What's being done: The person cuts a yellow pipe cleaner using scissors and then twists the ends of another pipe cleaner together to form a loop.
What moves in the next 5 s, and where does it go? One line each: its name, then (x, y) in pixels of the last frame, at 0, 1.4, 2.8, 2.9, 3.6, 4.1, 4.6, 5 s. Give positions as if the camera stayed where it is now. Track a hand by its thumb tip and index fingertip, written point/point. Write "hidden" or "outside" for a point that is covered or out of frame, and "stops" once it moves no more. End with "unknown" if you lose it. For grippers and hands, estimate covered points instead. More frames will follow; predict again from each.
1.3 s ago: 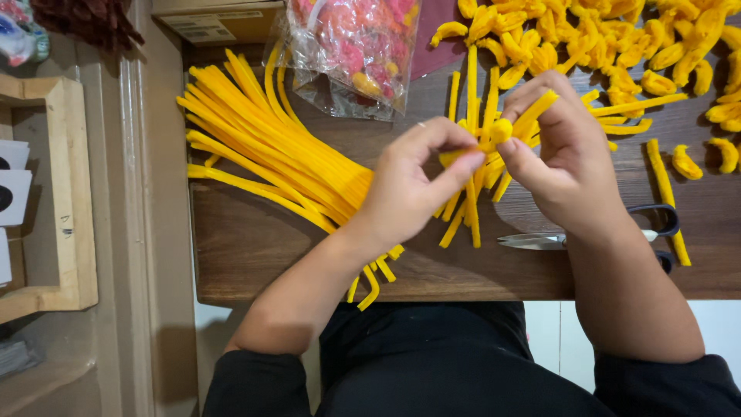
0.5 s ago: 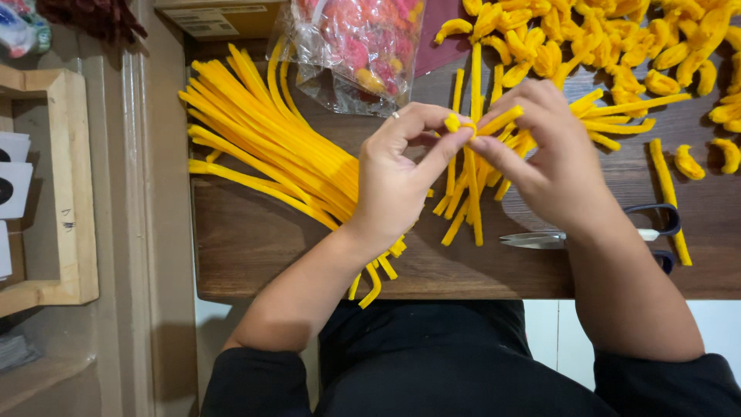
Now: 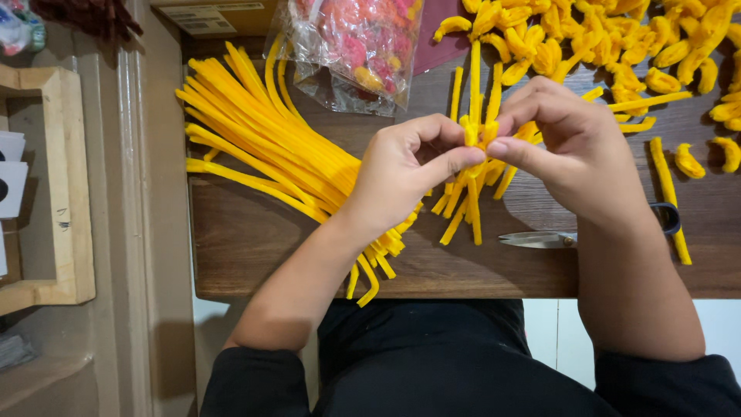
short yellow pipe cleaner: (479, 137) (482, 149) (486, 152) (486, 150) (483, 134) (469, 157) (483, 138) (469, 148)
left hand: (482, 157)/(472, 153) (479, 156)/(476, 158) (481, 160)/(477, 162) (481, 159)/(477, 164) (473, 149)/(472, 156) (468, 155)/(463, 163) (476, 149)/(466, 155) (465, 151)/(459, 159)
right hand: (488, 146)/(500, 145) (490, 146)/(490, 143) (493, 151)/(495, 143) (492, 147)/(495, 139) (486, 136)/(502, 139) (483, 150)/(470, 146) (488, 135)/(503, 136) (473, 153)/(473, 131)

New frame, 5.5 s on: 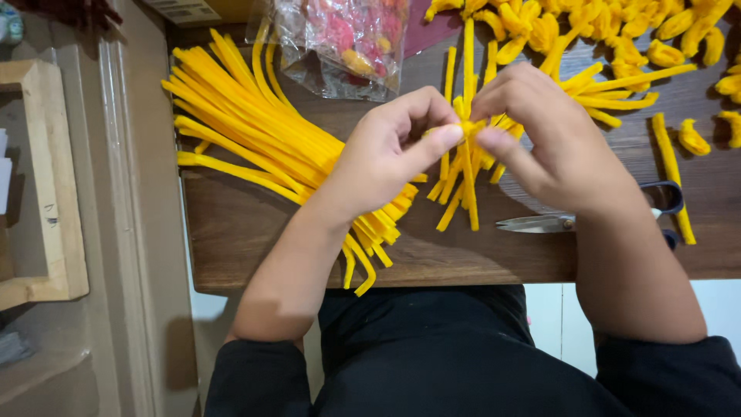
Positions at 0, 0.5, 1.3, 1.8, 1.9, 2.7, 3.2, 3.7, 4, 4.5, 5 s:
short yellow pipe cleaner: (469, 127) (467, 138) (459, 120) (469, 143) (466, 148) hidden hidden hidden hidden hidden hidden
short yellow pipe cleaner: (469, 176) (469, 176) (469, 176) (469, 176) (469, 176) (469, 176) (474, 177) (497, 128) (495, 94) (497, 110) (493, 117)
left hand: (458, 132)/(453, 140) (463, 142)/(460, 150) (458, 129)/(446, 128) (454, 139)/(452, 138) (452, 140)/(450, 145) (435, 123)/(462, 95) (431, 118)/(435, 119) (436, 105)/(443, 84) (464, 131)/(479, 128) (481, 158)/(494, 157) (486, 171)/(501, 147)
right hand: (479, 134)/(478, 122) (472, 132)/(483, 126) (484, 119)/(484, 117) (482, 142)/(477, 138) (484, 152)/(480, 146) (465, 137)/(483, 132) (459, 159)/(471, 153) (510, 157)/(481, 141) (501, 140)/(491, 131) (504, 126)/(494, 123) (498, 130)/(494, 121)

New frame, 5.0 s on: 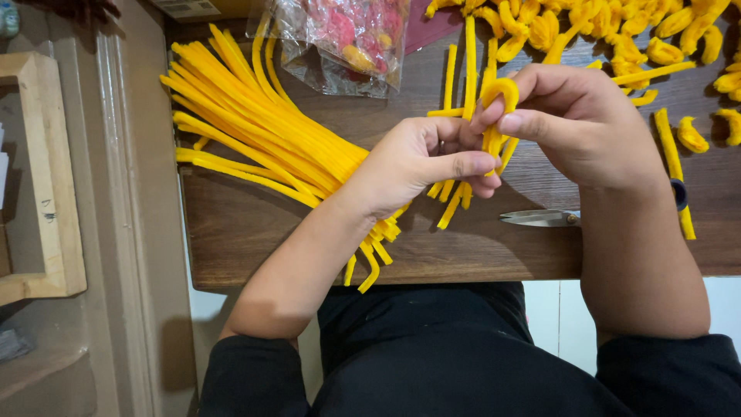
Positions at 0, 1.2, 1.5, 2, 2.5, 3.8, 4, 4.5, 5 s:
short yellow pipe cleaner: (499, 110) (511, 131) (513, 133) (508, 93) (496, 105) (478, 96) (463, 89) (474, 97) (480, 101)
left hand: (491, 165)/(506, 141) (503, 184)/(504, 177) (504, 184)/(500, 179) (466, 112)/(495, 110) (443, 95)/(475, 105) (442, 97)/(450, 94) (431, 93)/(440, 89) (442, 101)/(450, 96) (447, 105)/(459, 99)
right hand: (503, 123)/(498, 115) (530, 104)/(497, 103) (530, 101)/(513, 110) (517, 81)/(497, 70) (480, 108)/(505, 89) (479, 109)/(489, 107) (473, 100)/(497, 103) (481, 93)/(478, 79) (486, 98)/(501, 97)

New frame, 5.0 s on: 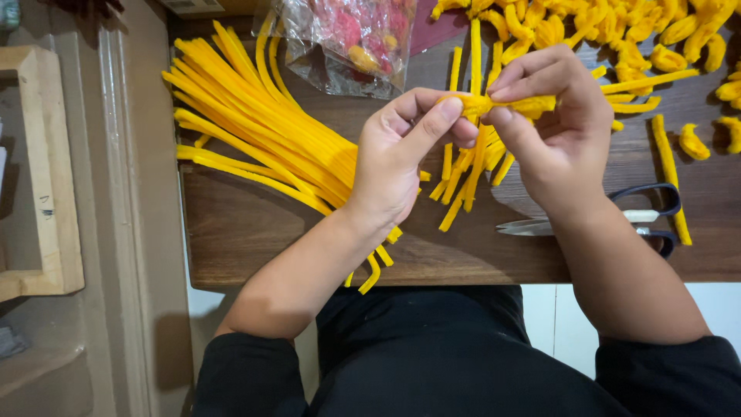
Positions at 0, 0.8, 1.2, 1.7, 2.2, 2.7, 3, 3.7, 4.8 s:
short yellow pipe cleaner: (489, 105) (491, 122) (486, 119) (483, 115) (484, 107) (481, 107) (475, 104) (471, 103) (479, 129)
left hand: (453, 108)/(464, 102) (474, 125)/(475, 124) (466, 117)/(469, 123) (470, 122)/(468, 118) (484, 139)/(474, 105) (470, 121)/(463, 118) (468, 120)/(463, 111) (466, 114)/(458, 119) (473, 146)/(478, 152)
right hand: (492, 101)/(506, 100) (493, 114)/(495, 119) (489, 114)/(507, 113) (484, 114)/(493, 119) (491, 106)/(493, 99) (489, 110)/(493, 100) (477, 112)/(482, 100) (480, 107)/(499, 95) (485, 139)/(489, 131)

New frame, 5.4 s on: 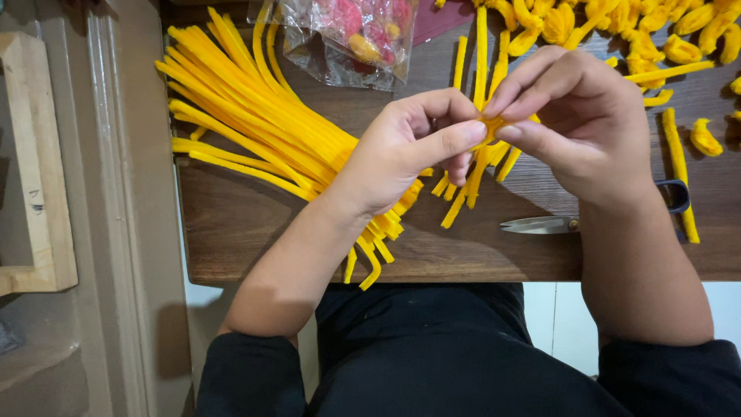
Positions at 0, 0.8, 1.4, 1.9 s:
right hand: (500, 130)/(514, 115) (500, 127)/(518, 94) (503, 128)/(509, 126) (493, 107)/(497, 111)

